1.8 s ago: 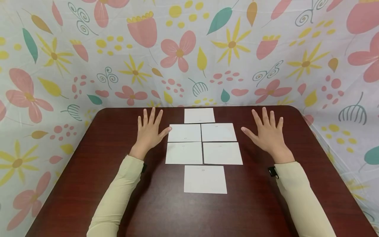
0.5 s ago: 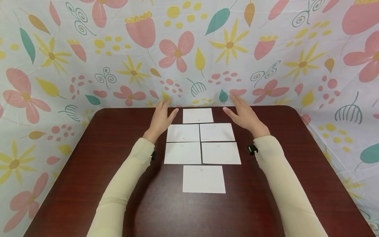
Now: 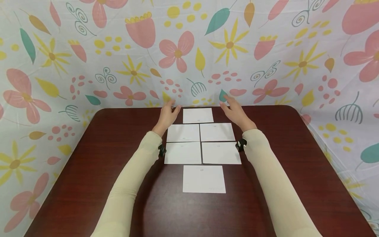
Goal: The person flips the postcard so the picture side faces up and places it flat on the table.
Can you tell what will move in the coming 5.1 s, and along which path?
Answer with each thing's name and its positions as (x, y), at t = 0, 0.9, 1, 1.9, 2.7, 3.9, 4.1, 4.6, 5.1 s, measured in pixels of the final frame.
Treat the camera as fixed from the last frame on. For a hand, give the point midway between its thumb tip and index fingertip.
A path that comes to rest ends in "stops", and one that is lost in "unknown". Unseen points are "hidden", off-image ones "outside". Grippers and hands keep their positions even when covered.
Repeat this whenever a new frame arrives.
left hand: (184, 103) (189, 110) (190, 110) (190, 112) (190, 111) (188, 106) (189, 107) (190, 111) (191, 112)
right hand: (228, 99) (219, 108) (219, 109) (219, 113) (221, 110) (221, 107) (219, 108) (219, 111) (218, 112)

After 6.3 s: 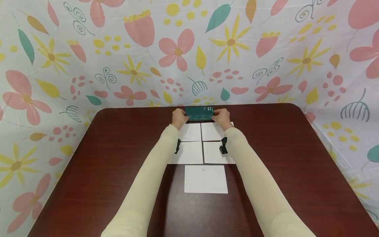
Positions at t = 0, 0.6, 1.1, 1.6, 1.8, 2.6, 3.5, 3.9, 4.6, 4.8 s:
left hand: (193, 115) (195, 117) (195, 115) (194, 111) (193, 110) (185, 113) (177, 122) (176, 125) stops
right hand: (219, 114) (220, 115) (220, 114) (217, 111) (214, 111) (208, 119) (207, 125) stops

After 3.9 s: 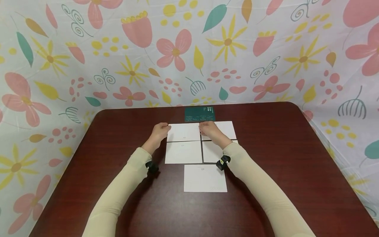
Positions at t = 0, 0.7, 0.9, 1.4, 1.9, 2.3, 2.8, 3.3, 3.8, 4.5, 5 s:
dark green postcard with large white characters: (184, 132) (184, 132) (183, 131) (183, 127) (183, 123) (182, 122) (183, 122) (184, 125) (184, 127) (182, 130) (182, 131)
right hand: (205, 125) (206, 125) (206, 124) (206, 122) (205, 118) (205, 117) (208, 115) (207, 119) (204, 123) (202, 126) (201, 128)

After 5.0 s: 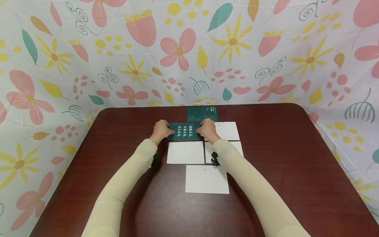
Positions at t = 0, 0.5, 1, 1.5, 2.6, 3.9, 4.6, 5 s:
pink postcard with red characters: (221, 131) (221, 131) (221, 131) (221, 131) (221, 131) (221, 130) (222, 126) (221, 122)
left hand: (177, 129) (178, 129) (178, 129) (177, 126) (208, 126) (211, 125) (212, 123) (210, 121)
right hand: (204, 128) (204, 130) (203, 130) (204, 125) (235, 120) (245, 124) (244, 121) (244, 118)

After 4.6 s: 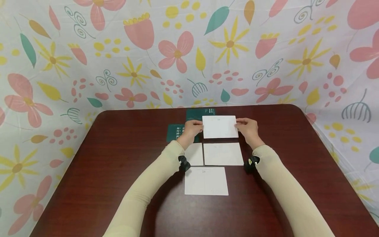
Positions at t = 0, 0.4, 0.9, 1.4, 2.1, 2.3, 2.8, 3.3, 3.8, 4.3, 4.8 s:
left hand: (210, 124) (209, 122) (208, 121) (208, 122) (208, 126) (209, 128) (209, 131) (208, 135) (208, 134) (210, 128) (204, 124)

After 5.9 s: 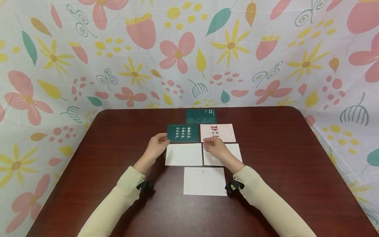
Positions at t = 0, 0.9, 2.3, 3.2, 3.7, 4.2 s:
white postcard with gray text: (184, 155) (182, 156) (180, 147) (181, 146) (180, 151) (180, 155)
left hand: (174, 137) (171, 146) (169, 147) (169, 146) (170, 148) (170, 152)
right hand: (211, 143) (206, 146) (206, 140) (206, 139) (204, 144) (202, 151)

